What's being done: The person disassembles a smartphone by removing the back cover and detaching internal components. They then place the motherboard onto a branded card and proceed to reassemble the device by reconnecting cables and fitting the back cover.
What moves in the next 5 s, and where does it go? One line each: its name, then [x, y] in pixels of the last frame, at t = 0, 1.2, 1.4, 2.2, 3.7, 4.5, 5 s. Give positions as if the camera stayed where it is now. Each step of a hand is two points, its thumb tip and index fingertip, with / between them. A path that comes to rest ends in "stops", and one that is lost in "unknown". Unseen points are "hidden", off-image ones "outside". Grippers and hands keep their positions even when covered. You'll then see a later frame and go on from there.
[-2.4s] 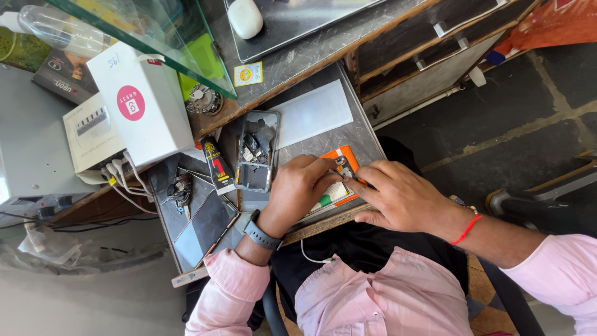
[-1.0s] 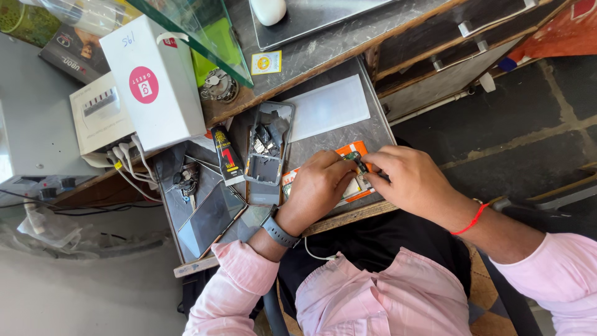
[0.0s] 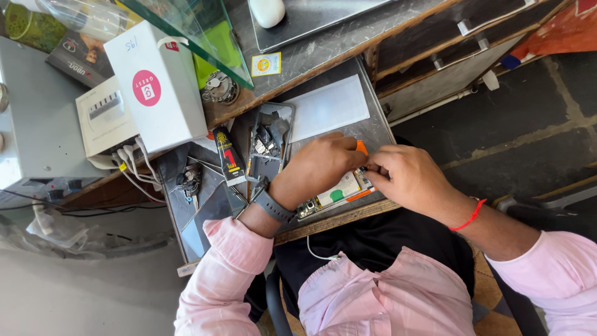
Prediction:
small green circuit board: [363, 169] [362, 169] [361, 160] [352, 162] [357, 165] [360, 160] [361, 157]
left hand: [354, 166]/[359, 164] [360, 168]/[359, 164] [352, 177]/[351, 173] [346, 186]/[348, 169] [350, 159]/[352, 153] [343, 171]/[355, 152] [341, 169]/[355, 154]
right hand: [367, 176]/[373, 170] [368, 175]/[373, 170] [367, 173]/[369, 165] [363, 172]/[365, 164] [367, 188]/[363, 173] [369, 195]/[363, 171] [366, 195]/[364, 170]

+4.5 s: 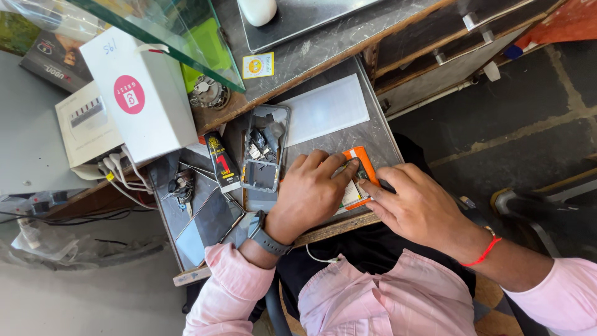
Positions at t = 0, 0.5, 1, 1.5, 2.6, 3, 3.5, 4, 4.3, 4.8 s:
left hand: [341, 183]/[355, 163] [340, 181]/[354, 165] [341, 181]/[355, 164] [358, 187]/[351, 182] [360, 189]/[358, 179] [361, 197]/[360, 176] [362, 198]/[358, 168] [365, 196]/[357, 173] [364, 197]/[356, 175] [360, 194]/[354, 170]

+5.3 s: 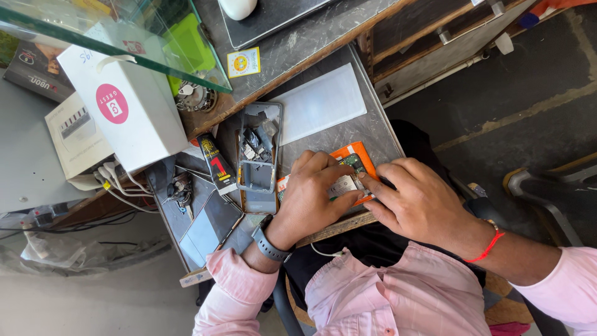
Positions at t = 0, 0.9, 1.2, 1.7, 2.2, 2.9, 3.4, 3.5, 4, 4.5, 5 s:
left hand: [358, 196]/[350, 170] [360, 186]/[355, 164] [361, 190]/[357, 172] [357, 188]/[355, 178] [354, 194]/[353, 177] [348, 191]/[347, 169] [353, 198]/[359, 177] [354, 198]/[360, 176] [357, 203]/[353, 183] [351, 201]/[359, 177] [352, 207]/[361, 177]

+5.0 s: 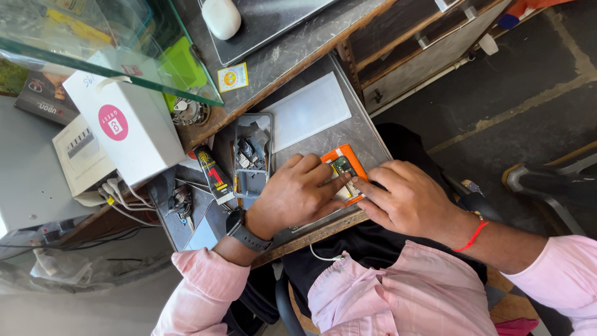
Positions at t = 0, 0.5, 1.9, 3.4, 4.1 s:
left hand: [340, 207]/[348, 177] [345, 211]/[346, 179] [319, 197]/[308, 175] [305, 185]/[300, 171] [260, 177]/[259, 165]
right hand: [360, 205]/[358, 183] [358, 206]/[356, 184] [363, 202]/[357, 179] [365, 208]/[355, 175] [354, 200]/[347, 176]

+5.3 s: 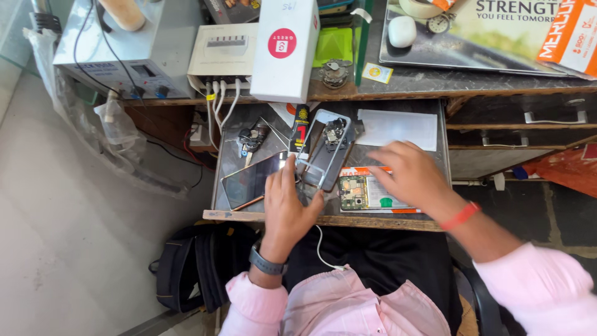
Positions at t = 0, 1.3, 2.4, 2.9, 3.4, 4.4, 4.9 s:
small black speaker module: hidden [428, 189] [419, 202] [414, 204] [406, 198] [417, 206] [417, 204]
left hand: [317, 192]/[289, 154] [322, 197]/[300, 161] [322, 195]/[302, 159] [322, 194]/[302, 158] [322, 194]/[302, 158] [412, 219]/[417, 192] [411, 216]/[413, 187]
right hand: [373, 171]/[373, 156] [432, 199]/[427, 185] [417, 210]/[417, 193] [412, 215]/[418, 195] [410, 216]/[411, 191] [418, 221]/[422, 203] [418, 218]/[421, 200]

